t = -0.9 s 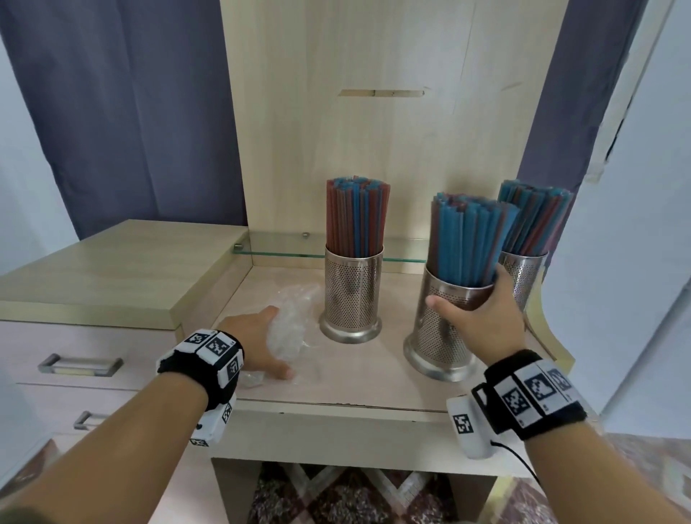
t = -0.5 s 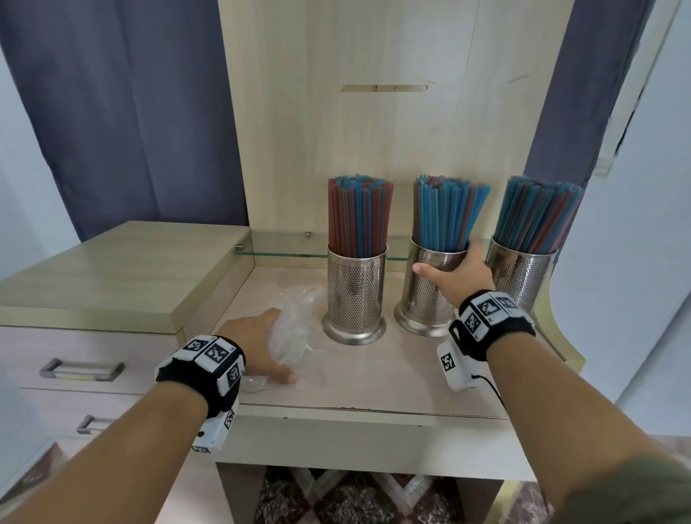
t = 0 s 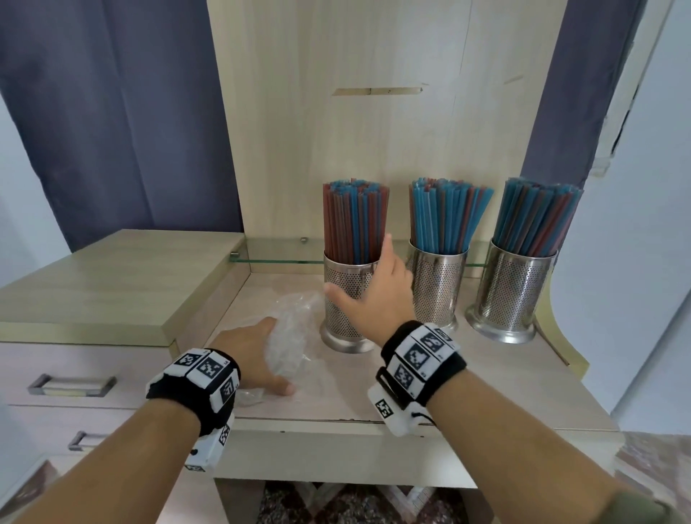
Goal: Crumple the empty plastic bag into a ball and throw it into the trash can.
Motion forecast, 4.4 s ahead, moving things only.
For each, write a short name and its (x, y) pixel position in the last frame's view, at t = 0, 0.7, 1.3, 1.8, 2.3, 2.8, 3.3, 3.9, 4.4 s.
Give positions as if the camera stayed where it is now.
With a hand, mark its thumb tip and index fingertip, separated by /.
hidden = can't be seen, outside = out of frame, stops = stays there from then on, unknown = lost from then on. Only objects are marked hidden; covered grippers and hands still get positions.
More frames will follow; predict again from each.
clear plastic bag: (292, 340) (293, 336) (342, 299) (436, 375) (451, 360) (552, 420) (625, 460) outside outside
perforated metal holder with mostly red straws: (351, 278) (368, 270) (373, 267) stops
left hand: (298, 389)/(279, 322) (296, 387)/(277, 324) (360, 337)/(358, 286) (457, 441)/(459, 301) (474, 391)/(465, 334) (575, 451)/(566, 372) outside/(670, 513) (636, 488)/(621, 410) (613, 456)/(595, 419)
right hand: (328, 283)/(390, 231) (358, 287)/(389, 257) (335, 360)/(351, 269) (432, 376)/(401, 334) (420, 466)/(426, 331) (521, 445)/(530, 352) outside/(583, 430) outside outside

